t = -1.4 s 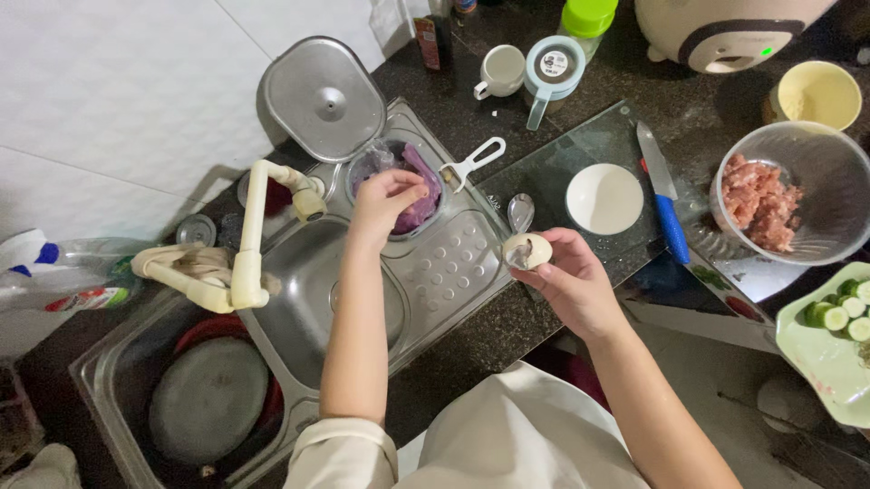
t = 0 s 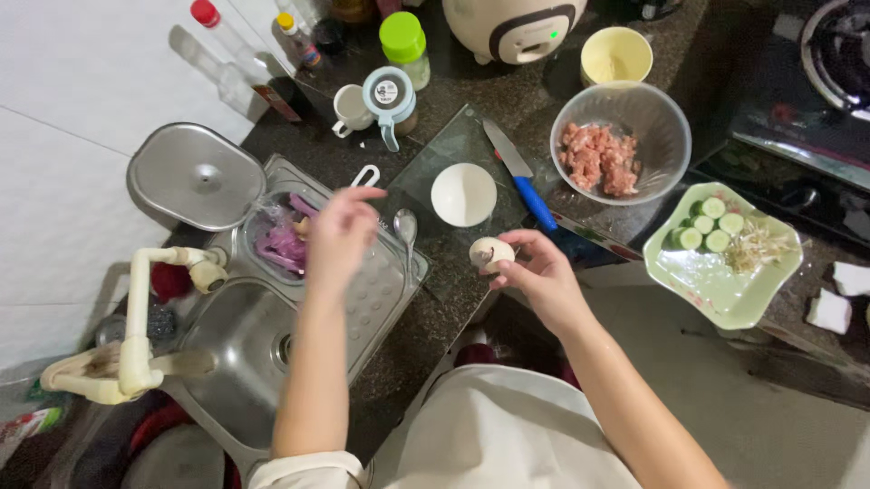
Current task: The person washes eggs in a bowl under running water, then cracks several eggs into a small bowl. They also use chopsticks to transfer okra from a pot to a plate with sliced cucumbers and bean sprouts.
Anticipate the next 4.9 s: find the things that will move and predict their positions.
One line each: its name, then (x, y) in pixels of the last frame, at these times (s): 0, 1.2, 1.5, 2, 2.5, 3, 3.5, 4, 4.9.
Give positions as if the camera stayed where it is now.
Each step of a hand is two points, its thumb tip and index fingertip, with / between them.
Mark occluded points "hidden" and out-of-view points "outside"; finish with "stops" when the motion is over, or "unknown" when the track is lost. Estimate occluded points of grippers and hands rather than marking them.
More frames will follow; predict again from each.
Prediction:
cracked egg: (491, 254) (538, 256) (587, 263) (741, 311) (861, 363) outside outside outside outside
left hand: (370, 218)/(379, 194) (541, 259)/(547, 237) (609, 259)/(622, 247) (835, 317)/(845, 309) outside outside outside outside outside
right hand: (502, 264)/(500, 240) (544, 267)/(549, 244) (613, 270)/(618, 252) (818, 328)/(824, 312) outside outside outside outside outside

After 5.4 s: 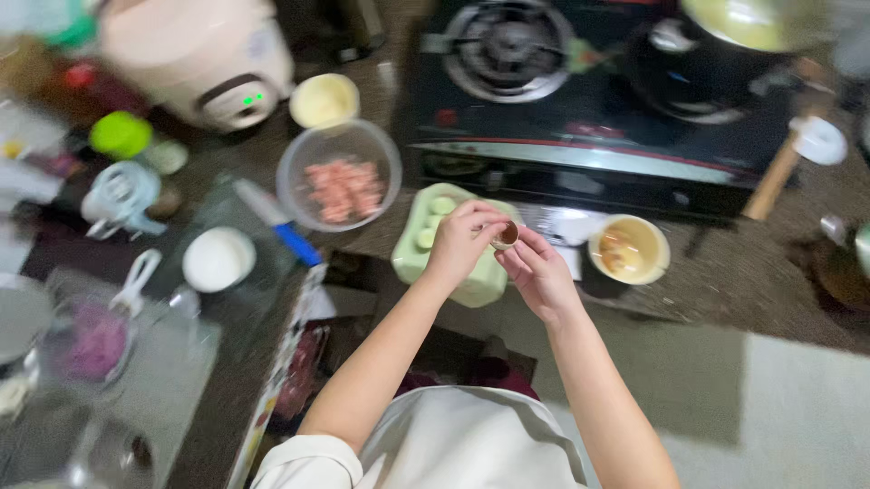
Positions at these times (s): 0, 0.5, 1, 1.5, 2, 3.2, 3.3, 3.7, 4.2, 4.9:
cracked egg: (504, 235) (287, 301) (82, 401) stops
left hand: (501, 227)/(507, 216) (197, 364)/(176, 340) outside outside outside outside outside outside outside outside/(312, 476)
right hand: (520, 242)/(513, 228) (271, 305)/(272, 305) (144, 412)/(149, 406) outside outside outside outside (229, 461)/(205, 437) outside/(208, 482) (345, 464)/(331, 461)

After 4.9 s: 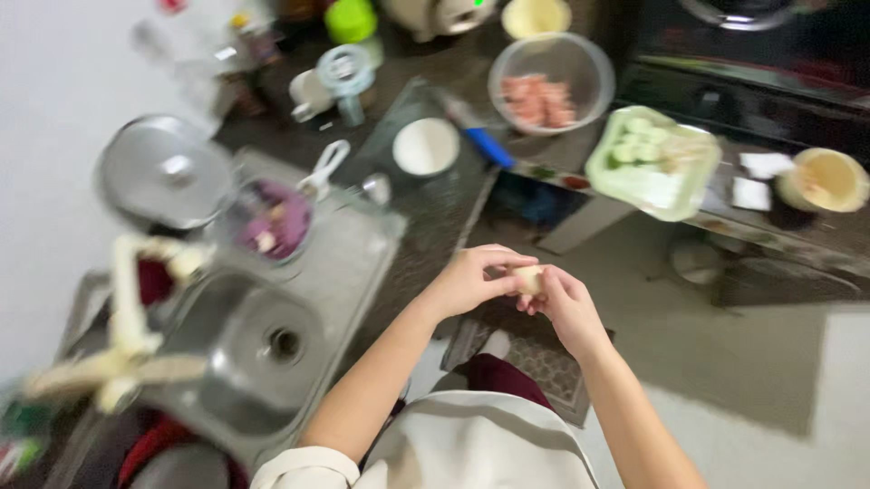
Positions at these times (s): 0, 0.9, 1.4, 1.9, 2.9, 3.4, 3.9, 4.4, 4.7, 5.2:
pale egg: (527, 280) outside outside outside outside outside outside outside outside outside
left hand: (518, 285)/(531, 262) outside outside outside outside outside outside outside outside outside
right hand: (544, 272)/(521, 275) (867, 268)/outside outside outside outside outside outside outside outside outside

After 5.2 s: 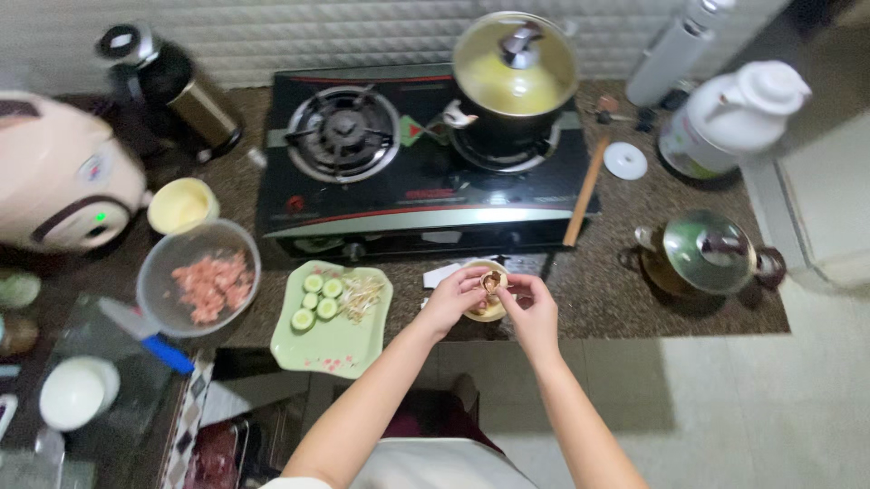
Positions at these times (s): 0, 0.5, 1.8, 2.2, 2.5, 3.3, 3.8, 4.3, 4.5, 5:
pale egg: (492, 284) (283, 344) outside outside outside outside outside outside outside hidden
left hand: (485, 289)/(489, 268) (256, 374)/(245, 364) outside outside outside outside outside outside outside outside
right hand: (500, 289)/(507, 279) (269, 383)/(267, 349) outside outside outside outside outside outside outside outside

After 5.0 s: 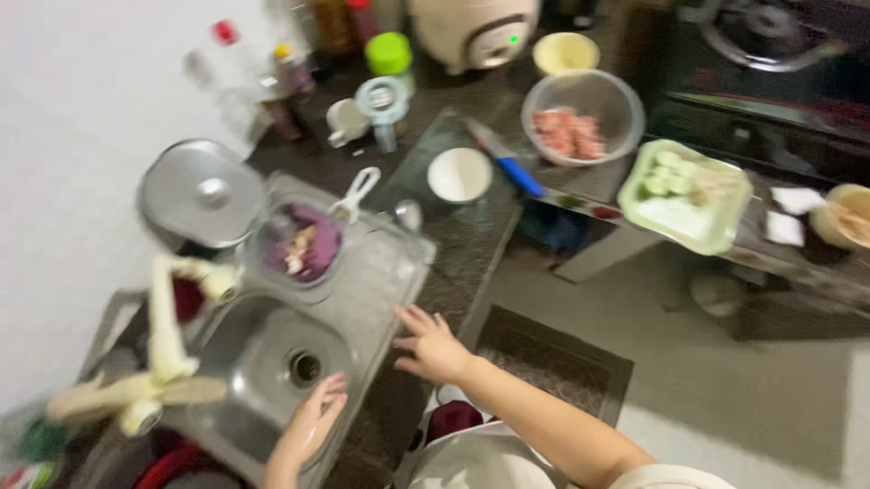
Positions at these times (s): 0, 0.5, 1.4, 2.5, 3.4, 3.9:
pair of wooden chopsticks: hidden outside outside outside (776, 117) (762, 126)
left hand: (343, 398)/(342, 377) (660, 397)/(669, 385) outside outside (746, 182)/(750, 184) (736, 188)/(738, 190)
right hand: (400, 368)/(397, 344) (681, 383)/(666, 380) outside (848, 231)/(832, 241) outside outside

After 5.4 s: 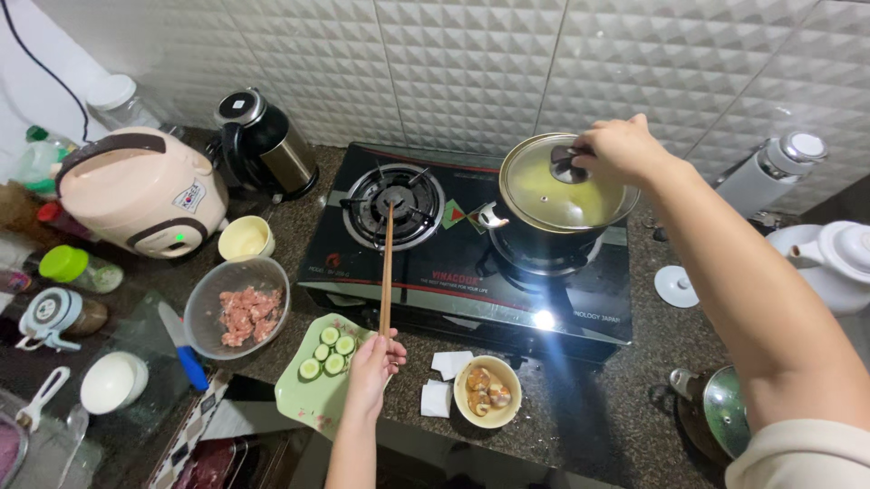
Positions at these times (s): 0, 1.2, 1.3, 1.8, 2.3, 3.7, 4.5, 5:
pair of wooden chopsticks: (387, 272) (573, 292) (763, 341) outside outside (733, 442) (544, 353) (555, 368)
small glass pot lid: (734, 412) (734, 412) (734, 412) (728, 405) (705, 353) (401, 188) (381, 178) (381, 178)
green plate with cucumber slices and bean sprouts: (332, 374) (332, 374) (332, 374) (332, 374) (332, 374) (332, 374) (321, 359) (311, 364)
left hand: (380, 338)/(396, 333) (547, 404)/(563, 399) (618, 405)/(624, 393) (768, 424)/(773, 408) (755, 383)/(753, 353) (396, 178)/(385, 164) (305, 402)/(289, 394) (298, 410)/(296, 396)
right hand: (579, 166)/(578, 151) (587, 373)/(578, 359) (763, 405)/(770, 401) outside outside outside (575, 382)/(569, 368) (601, 396)/(578, 381)

